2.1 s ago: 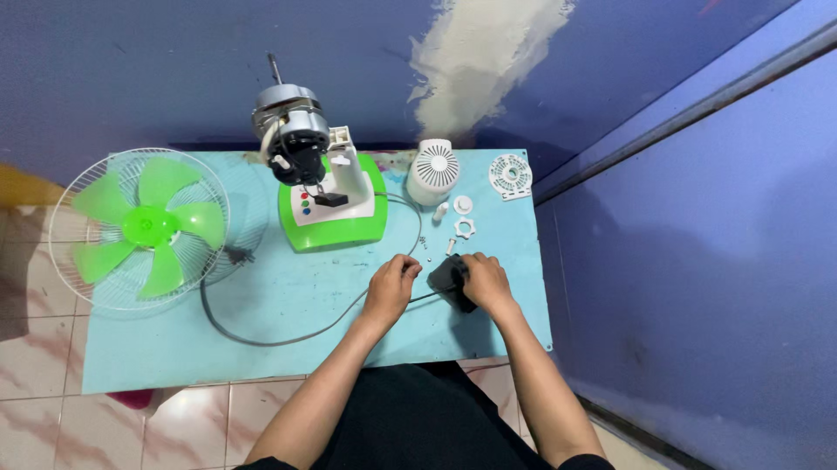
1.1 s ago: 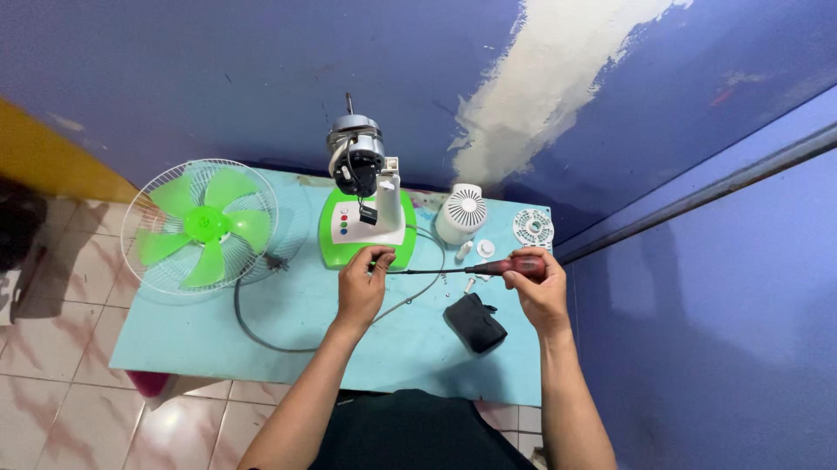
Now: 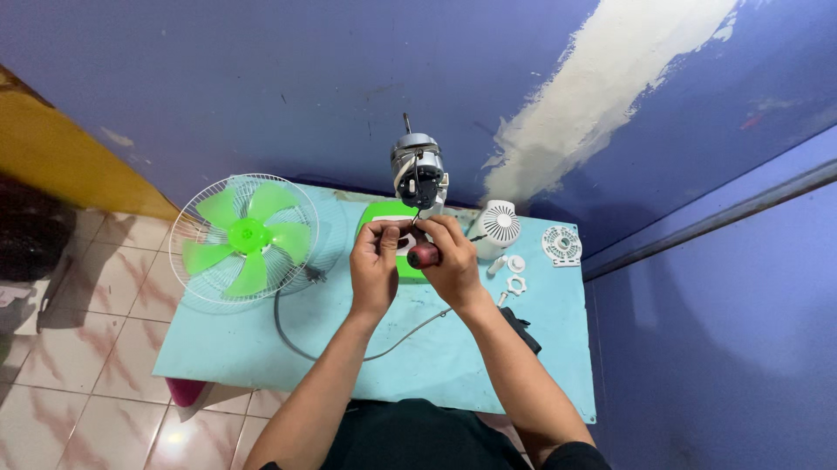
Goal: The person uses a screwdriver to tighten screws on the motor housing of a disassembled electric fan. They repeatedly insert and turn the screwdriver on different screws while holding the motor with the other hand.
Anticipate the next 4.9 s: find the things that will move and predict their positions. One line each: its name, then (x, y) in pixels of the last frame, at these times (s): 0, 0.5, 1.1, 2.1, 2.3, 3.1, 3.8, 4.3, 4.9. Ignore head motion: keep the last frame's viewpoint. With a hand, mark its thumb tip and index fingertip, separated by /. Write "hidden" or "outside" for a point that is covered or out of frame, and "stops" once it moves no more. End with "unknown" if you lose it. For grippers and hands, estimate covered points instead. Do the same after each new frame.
red-handled screwdriver: (421, 257) (477, 216) (467, 203) (457, 208) (457, 208) (458, 207) (471, 212) (557, 167) (537, 133)
small black fan capacitor: (418, 231) (451, 201) (440, 195) hidden hidden hidden hidden hidden (419, 195)
left hand: (394, 227)/(401, 227) (417, 204)/(416, 194) (432, 190)/(429, 182) (418, 193)/(433, 179) (420, 191)/(434, 180) (425, 192)/(432, 182) stops
right hand: (419, 249)/(421, 222) (462, 198)/(463, 183) (451, 186)/(446, 179) (445, 187)/(445, 187) (444, 188)/(446, 189) (446, 187)/(446, 189) (472, 198)/(469, 182) (579, 161)/(583, 138) (549, 132)/(559, 105)

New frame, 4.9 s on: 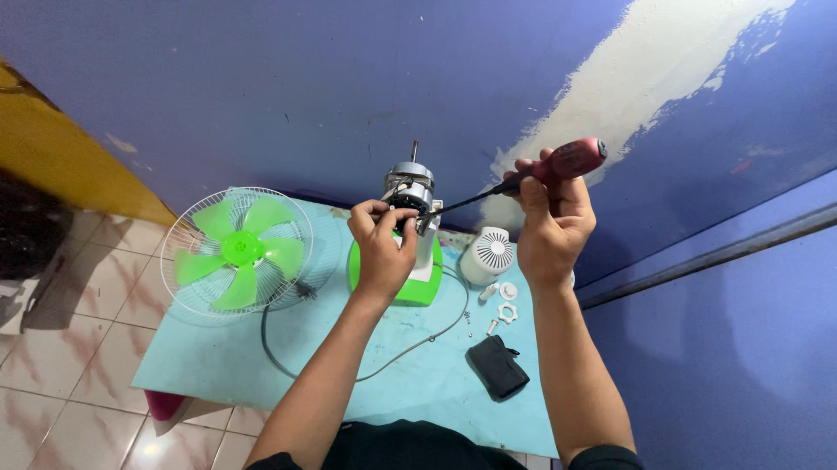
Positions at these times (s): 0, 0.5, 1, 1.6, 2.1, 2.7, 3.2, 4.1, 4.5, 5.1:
red-handled screwdriver: (521, 180) (500, 164) (490, 162) (464, 151) (444, 137) (421, 138) (417, 142) (430, 145) (431, 145) (424, 147)
left hand: (415, 225)/(415, 217) (413, 226)/(413, 217) (412, 225)/(414, 217) (415, 226)/(416, 216) (419, 224)/(414, 216) (409, 226)/(404, 219) (395, 231)/(399, 219) (409, 239)/(397, 220) stops
right hand: (532, 181)/(543, 155) (502, 171)/(516, 138) (488, 169)/(497, 135) (467, 161)/(461, 124) (428, 144)/(449, 118) (413, 157)/(426, 127) (406, 153)/(420, 131) (440, 135)/(466, 74) (441, 133)/(462, 76) (430, 142)/(447, 88)

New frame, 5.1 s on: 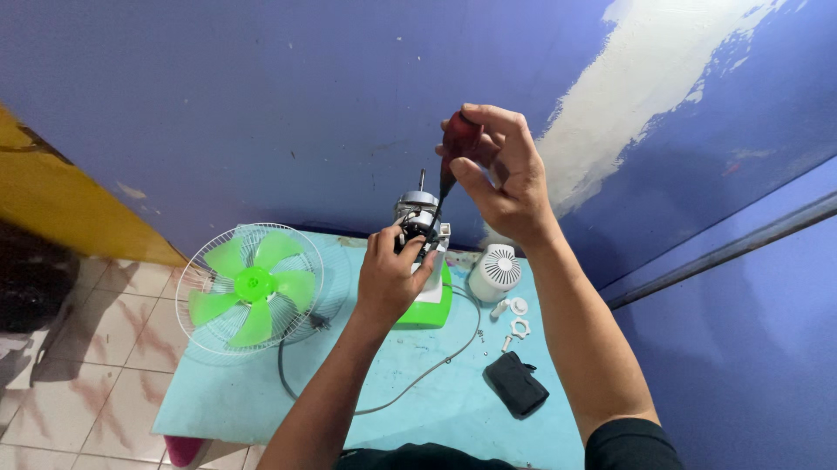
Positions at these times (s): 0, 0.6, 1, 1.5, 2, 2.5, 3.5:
right hand: (455, 165)/(470, 113) (451, 165)/(455, 122) (455, 160)/(467, 128) (443, 167)/(464, 135) (450, 163)/(472, 141) (449, 164)/(471, 135) (457, 173)/(467, 135)

